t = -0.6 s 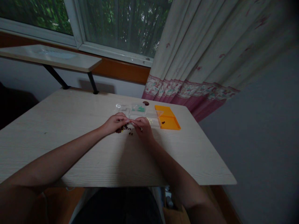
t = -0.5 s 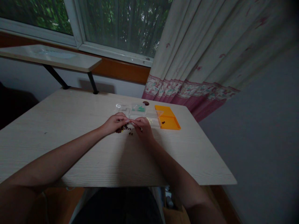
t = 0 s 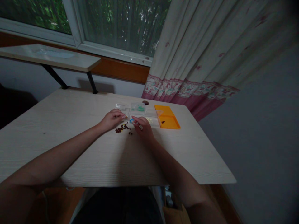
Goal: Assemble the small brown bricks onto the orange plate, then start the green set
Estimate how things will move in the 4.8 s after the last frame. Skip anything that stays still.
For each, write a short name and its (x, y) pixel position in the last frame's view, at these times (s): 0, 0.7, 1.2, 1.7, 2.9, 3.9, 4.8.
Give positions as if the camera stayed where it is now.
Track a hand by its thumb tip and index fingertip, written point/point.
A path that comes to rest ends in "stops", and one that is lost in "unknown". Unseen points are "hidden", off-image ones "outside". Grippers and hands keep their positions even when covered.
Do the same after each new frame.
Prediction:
left hand: (125, 117)/(126, 118) (122, 114)/(122, 114) (121, 114)/(121, 115) (121, 114)/(121, 115) (121, 115)/(121, 116) (127, 126)/(130, 122) (126, 123)/(127, 121)
right hand: (134, 123)/(131, 117) (131, 126)/(129, 123) (126, 130)/(124, 124) (127, 129)/(126, 125) (132, 127)/(131, 127) (132, 124)/(130, 125) (131, 123)/(129, 125)

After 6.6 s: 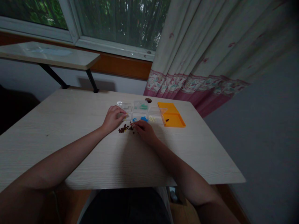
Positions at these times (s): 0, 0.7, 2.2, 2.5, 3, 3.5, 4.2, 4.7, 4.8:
small yellow brick: hidden (126, 130) (128, 130) (128, 130) (128, 130) (130, 128) (132, 125) (134, 122) (134, 121)
left hand: (126, 115)/(126, 114) (126, 115)/(126, 115) (125, 115)/(125, 114) (125, 114)/(125, 114) (125, 114)/(125, 114) (126, 115)/(126, 115) (131, 124)/(134, 122) stops
right hand: (133, 125)/(131, 126) (132, 128)/(129, 127) (130, 131)/(129, 130) (129, 131)/(128, 130) (129, 132)/(129, 131) (131, 129)/(130, 128) (135, 122)/(134, 123) stops

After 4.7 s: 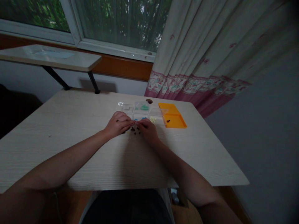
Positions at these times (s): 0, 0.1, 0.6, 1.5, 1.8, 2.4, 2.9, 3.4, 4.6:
left hand: (132, 125)/(135, 123) (132, 125)/(136, 122) (132, 125)/(135, 122) (128, 117)/(131, 115) (126, 113)/(128, 112) (124, 112)/(126, 112) (124, 113)/(126, 114) stops

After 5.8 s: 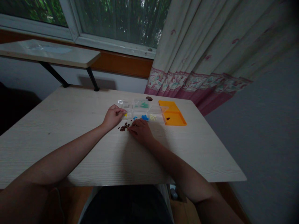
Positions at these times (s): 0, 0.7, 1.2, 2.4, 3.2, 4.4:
left hand: (125, 111)/(125, 112) (126, 112)/(127, 112) (129, 120)/(132, 117) (131, 122)/(134, 119) (127, 113)/(129, 111) (126, 111)/(127, 110)
right hand: (129, 131)/(127, 130) (133, 125)/(131, 125) (136, 120)/(135, 121) (136, 120)/(134, 122) (133, 124)/(131, 123) (131, 130)/(128, 127)

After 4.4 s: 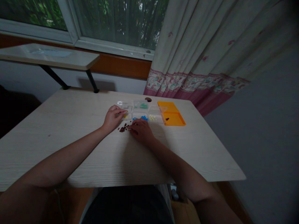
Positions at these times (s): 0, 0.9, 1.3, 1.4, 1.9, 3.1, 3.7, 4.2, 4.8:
left hand: (125, 112)/(127, 111) (125, 112)/(126, 112) (125, 113)/(126, 112) (125, 113)/(126, 112) (125, 113)/(126, 113) (132, 124)/(134, 119) (132, 124)/(133, 122) (130, 122)/(134, 120) (126, 114)/(128, 113)
right hand: (131, 130)/(128, 128) (131, 130)/(130, 128) (131, 129)/(130, 129) (131, 129)/(131, 129) (134, 123)/(134, 124) (135, 120)/(135, 123) (135, 121)/(134, 123) (136, 120)/(134, 123) (150, 114)/(146, 114)

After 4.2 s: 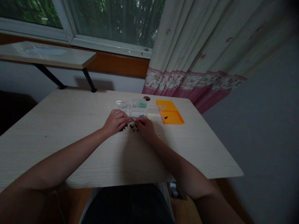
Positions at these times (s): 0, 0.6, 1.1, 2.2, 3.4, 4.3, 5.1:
left hand: (128, 121)/(132, 119) (124, 113)/(126, 112) (122, 112)/(123, 111) (119, 110)/(120, 105) (125, 117)/(128, 111) stops
right hand: (134, 119)/(132, 122) (149, 113)/(145, 113) (152, 111)/(149, 111) (149, 113)/(145, 113) (152, 112)/(148, 111) (144, 103)/(142, 103) (145, 124)/(140, 120)

